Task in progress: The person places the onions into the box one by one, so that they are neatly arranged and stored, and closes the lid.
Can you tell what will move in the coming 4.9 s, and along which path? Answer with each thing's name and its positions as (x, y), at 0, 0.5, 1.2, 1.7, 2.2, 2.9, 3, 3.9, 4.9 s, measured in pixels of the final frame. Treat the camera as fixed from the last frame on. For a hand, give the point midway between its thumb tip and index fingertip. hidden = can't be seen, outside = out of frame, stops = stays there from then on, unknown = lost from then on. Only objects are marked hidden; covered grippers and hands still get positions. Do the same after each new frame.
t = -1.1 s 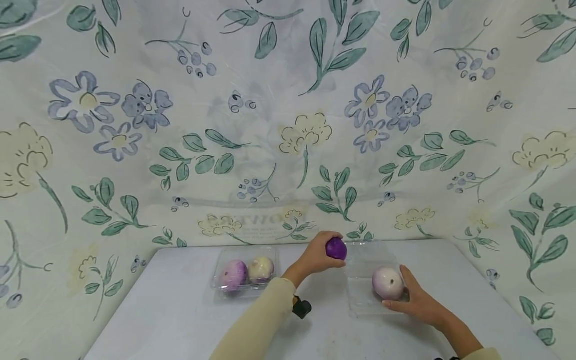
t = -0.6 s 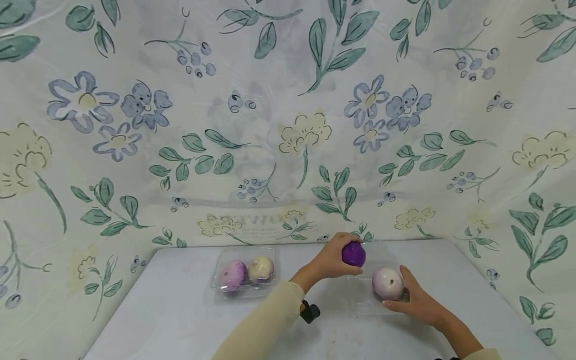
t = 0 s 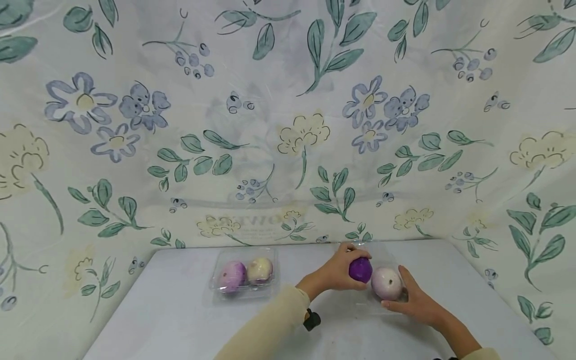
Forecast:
dark purple onion: (360, 270) (364, 279) (362, 283) (359, 287) (358, 288) (352, 290) (351, 291) (347, 291) (336, 284)
clear plastic clamshell box: (376, 285) (376, 285) (376, 285) (376, 285) (376, 285) (365, 286) (364, 286) (360, 286) (355, 282)
pale pinkish-white onion: (386, 283) (386, 283) (386, 283) (386, 283) (386, 283) (378, 283) (376, 283) (374, 283) (361, 274)
left hand: (353, 271) (352, 277) (352, 282) (352, 279) (330, 254) (311, 251) (311, 254) (313, 255) (319, 255)

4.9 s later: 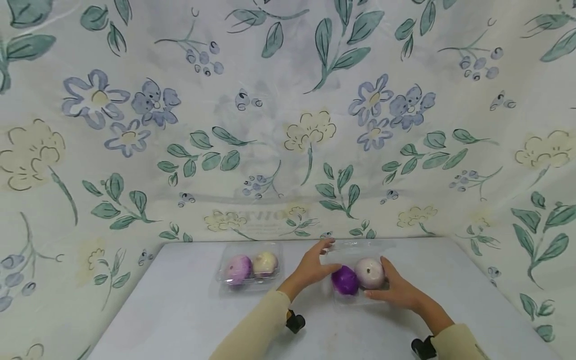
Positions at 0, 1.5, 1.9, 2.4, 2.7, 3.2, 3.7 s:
dark purple onion: (345, 281) (345, 281) (345, 281) (345, 281) (345, 281) (337, 277) (329, 267)
clear plastic clamshell box: (358, 277) (353, 276) (353, 277) (353, 276) (352, 275) (350, 274) (341, 265)
pale pinkish-white onion: (369, 273) (369, 273) (369, 273) (369, 273) (369, 273) (361, 268) (352, 259)
left hand: (323, 251) (320, 273) (319, 274) (319, 275) (315, 272) (322, 273) (315, 264)
right hand: (358, 272) (371, 269) (371, 275) (370, 275) (371, 270) (354, 271) (343, 260)

